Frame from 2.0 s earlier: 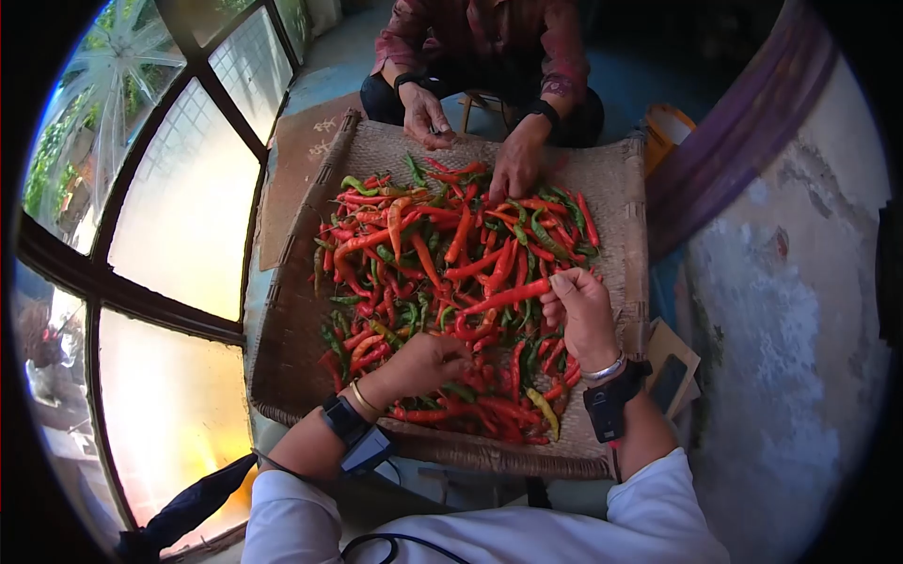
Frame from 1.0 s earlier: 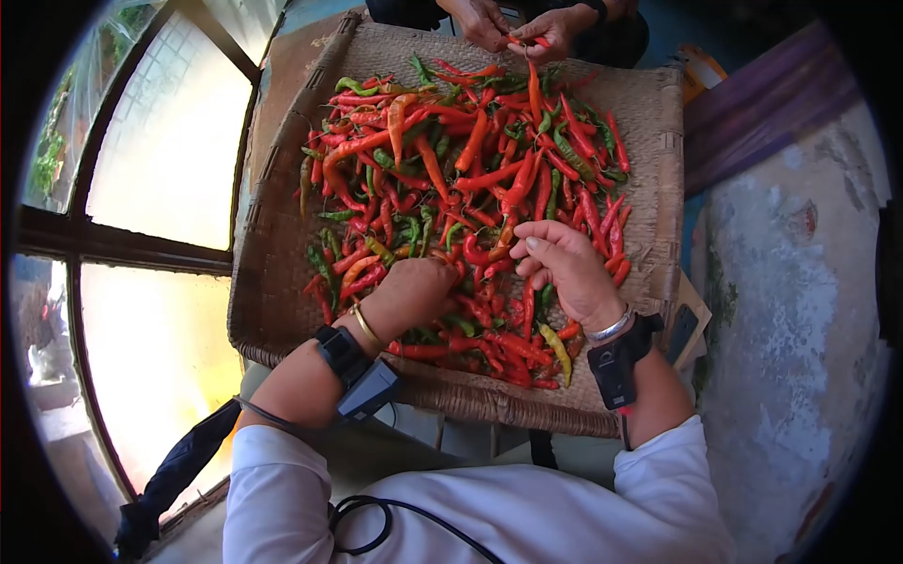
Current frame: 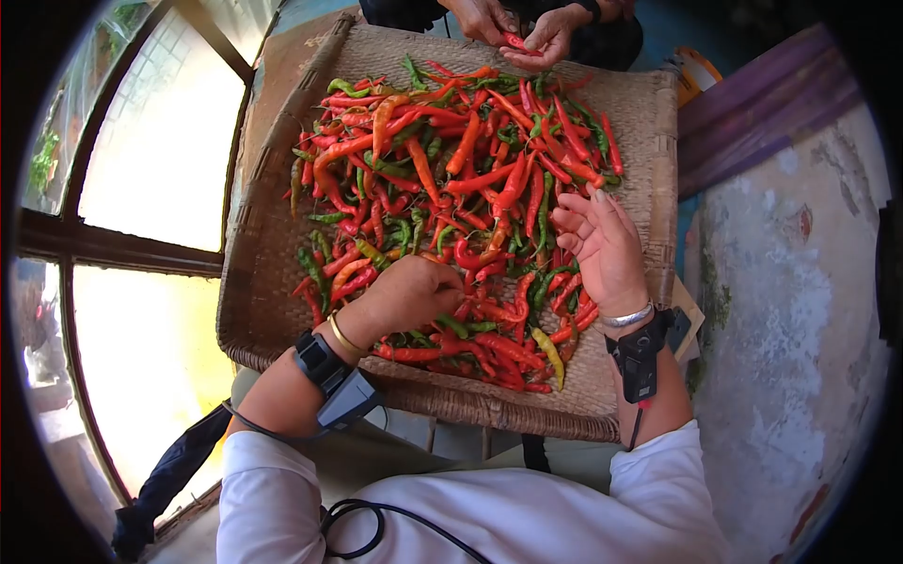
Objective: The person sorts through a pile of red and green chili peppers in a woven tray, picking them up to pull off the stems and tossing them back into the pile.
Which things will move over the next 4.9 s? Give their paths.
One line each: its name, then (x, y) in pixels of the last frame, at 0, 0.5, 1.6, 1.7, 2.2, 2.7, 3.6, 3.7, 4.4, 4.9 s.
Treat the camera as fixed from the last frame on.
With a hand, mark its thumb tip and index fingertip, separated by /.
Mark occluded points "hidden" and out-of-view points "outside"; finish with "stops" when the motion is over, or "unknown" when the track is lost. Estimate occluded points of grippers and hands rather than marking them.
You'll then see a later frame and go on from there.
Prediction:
red chili pepper: hidden hidden (492, 296) (501, 285) (587, 143) (587, 143) hidden hidden hidden hidden
long red chili pepper: hidden hidden (493, 240) (493, 240) (493, 240) (493, 240) (527, 285) (583, 182) (582, 145) (582, 145)
curved orange chili pepper: hidden hidden hidden hidden (515, 278) (515, 278) (515, 278) (515, 278) (505, 280) (493, 293)
left hand: (455, 297)/(455, 291) (471, 295)/(483, 267) (471, 325)/(465, 306) (467, 317)/(459, 301) (465, 304)/(475, 272) (474, 320)/(490, 287) (494, 328)/(496, 324) (487, 318)/(489, 319) (483, 313)/(484, 297) (494, 323)/(485, 316)
right hand: (604, 191)/(582, 187) (505, 260)/(488, 231) (494, 298)/(497, 285) (515, 276)/(516, 273) (569, 220)/(554, 209) (564, 270)/(550, 257) (561, 253)/(557, 245) (637, 208)/(629, 192) (500, 307)/(502, 255) (494, 312)/(489, 275)

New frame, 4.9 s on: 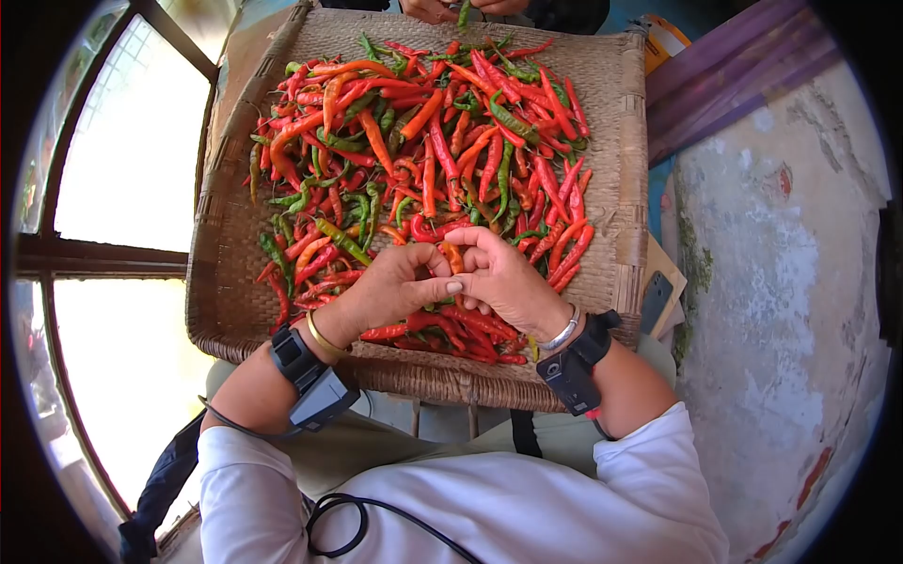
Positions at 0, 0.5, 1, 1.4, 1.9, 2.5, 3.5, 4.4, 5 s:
curved orange chili pepper: (451, 258) (465, 248) (495, 168) (591, 115) stops
slender green chili pepper: hidden hidden (511, 250) (511, 250) (509, 277) (469, 253) (507, 97) stops
left hand: (456, 290)/(446, 284) (455, 284)/(449, 265) (449, 273)/(457, 244) (449, 282)/(456, 268) (449, 287)/(456, 276) (450, 278)/(450, 269) (336, 168)/(330, 137) (319, 176)/(326, 134) (318, 173)/(319, 159)
right hand: (454, 278)/(448, 241) (484, 232)/(469, 228) (529, 195)/(513, 173) (536, 236)/(532, 216) (521, 276)/(519, 264) (506, 257)/(492, 237) (484, 255)/(479, 221) (476, 267)/(475, 240) (475, 270)/(470, 245)

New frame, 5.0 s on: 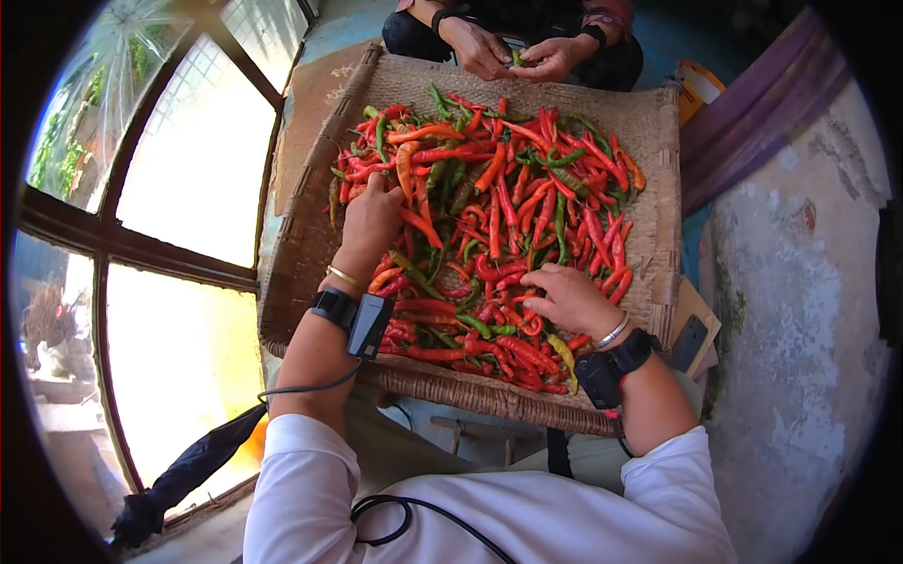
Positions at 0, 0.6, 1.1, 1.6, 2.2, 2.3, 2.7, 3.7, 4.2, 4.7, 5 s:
thick orange chili pepper: hidden hidden hidden hidden (457, 281) (468, 292) (492, 307) (514, 269) (620, 144) hidden hidden
long crimson chili pepper: hidden hidden hidden hidden (473, 264) (494, 273) (506, 280) (499, 287) stops
left hand: (396, 210)/(398, 198) (417, 290)/(409, 279) (421, 220)/(422, 166) (409, 217)/(422, 178) (448, 278)/(446, 263) (465, 294)/(469, 274) (489, 311)/(497, 279) (507, 333)/(527, 307) (470, 297)/(471, 279) (457, 305)/(460, 285) (446, 297)/(448, 276)
right hand: (529, 304)/(526, 283) (530, 304)/(527, 283) (525, 309)/(520, 286) (515, 318)/(507, 295) (516, 311)/(511, 289) (512, 310)/(507, 290) (502, 328)/(504, 304) (524, 285)/(520, 298) (563, 245)/(546, 238) (827, 396)/(774, 442) unknown

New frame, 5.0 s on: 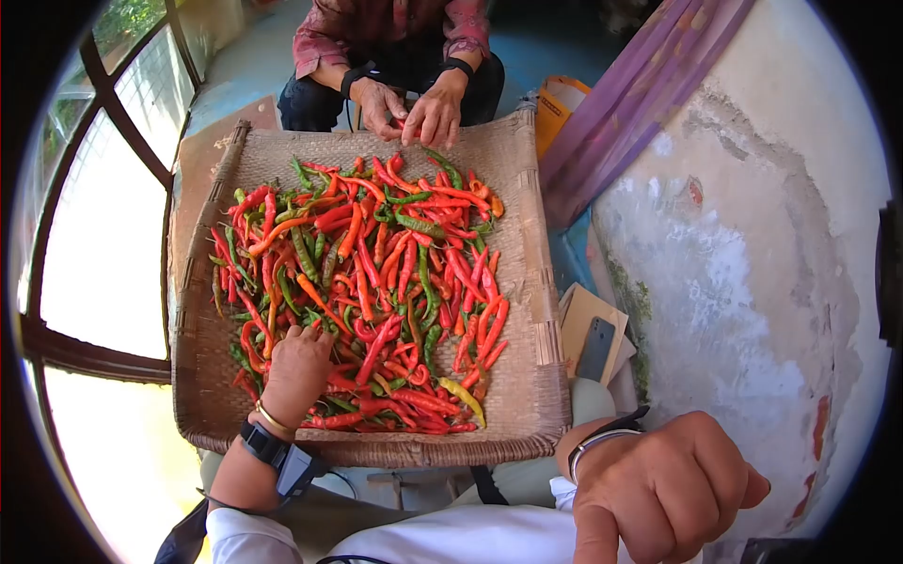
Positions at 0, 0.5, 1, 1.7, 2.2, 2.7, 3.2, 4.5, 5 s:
long crimson chili pepper: (378, 347) (378, 347) (378, 347) (378, 347) (378, 347) (378, 347) (378, 346) (359, 330) (429, 192)
curved green chili pepper: hidden hidden hidden (348, 321) (361, 324) (420, 247) hidden hidden hidden
left hand: (328, 365)/(325, 345) (329, 361)/(326, 344) (322, 351)/(322, 345) (344, 345)/(342, 326) (351, 358)/(350, 341) (363, 357)/(354, 340) (361, 369)/(349, 365) (310, 313)/(316, 317) (334, 318)/(330, 298)
right hand: (779, 491)/(715, 527) (793, 451)/(742, 507) (776, 489)/(728, 525) (669, 515)/(639, 536) (377, 337)/(373, 337) (443, 253)/(429, 252) (411, 298)/(394, 303) (396, 309)/(386, 319) (411, 286)/(396, 287)

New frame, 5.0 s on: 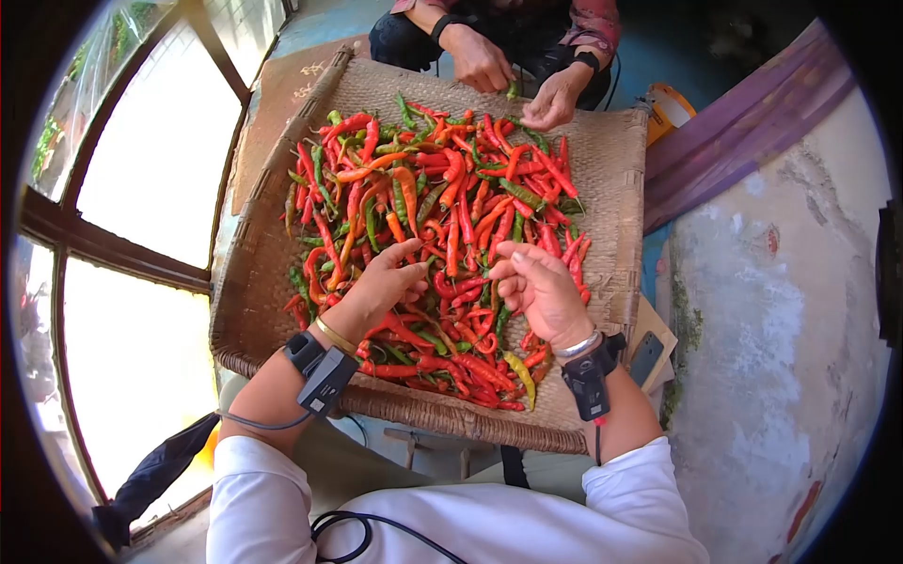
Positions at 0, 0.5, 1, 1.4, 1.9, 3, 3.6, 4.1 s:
tapered orange-red chili pepper: (453, 243) (456, 267) (516, 237) (572, 197) stops
orange-red chili pepper: hidden hidden hidden hidden hidden (381, 255) (464, 318) hidden
left hand: (422, 265)/(418, 245) (453, 313)/(459, 310) (423, 295)/(429, 280) (372, 218)/(353, 163) (364, 226)/(362, 183) (397, 306)/(398, 273) (456, 349)/(469, 343) (406, 280)/(406, 264)
right hand: (520, 254)/(502, 250) (469, 297)/(457, 294) (547, 233)/(531, 237) (496, 274)/(481, 269) (483, 288)/(467, 286) (474, 297)/(461, 294) (484, 292)/(474, 300) (570, 230)/(553, 223)

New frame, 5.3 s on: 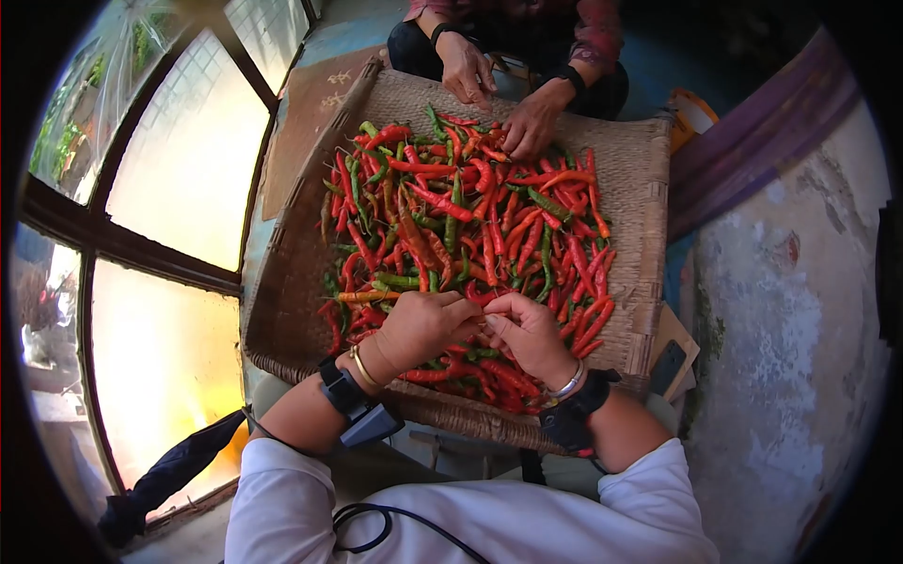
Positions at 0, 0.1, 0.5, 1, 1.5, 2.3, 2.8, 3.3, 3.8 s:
thin orange chili pepper: (477, 319) (482, 315) (537, 245) (541, 200) hidden hidden hidden hidden hidden
bent green chili pepper: hidden hidden (425, 300) (456, 313) (489, 326) (559, 170) stops
light green chili pepper: hidden hidden hidden hidden hidden hidden (461, 301) (465, 320) (541, 213)
left hand: (473, 330)/(472, 313) (470, 328)/(468, 310) (420, 283)/(413, 276) (432, 309)/(421, 295) (474, 358)/(484, 339) (411, 323)/(408, 310) (465, 316)/(464, 313) (462, 299)/(460, 300) (431, 309)/(424, 297)
right hand: (489, 319)/(484, 311) (499, 310)/(491, 306) (583, 249)/(572, 246) (538, 274)/(523, 267) (497, 307)/(481, 320) (531, 278)/(514, 275) (467, 349)/(460, 334) (471, 344)/(473, 343) (580, 242)/(566, 235)

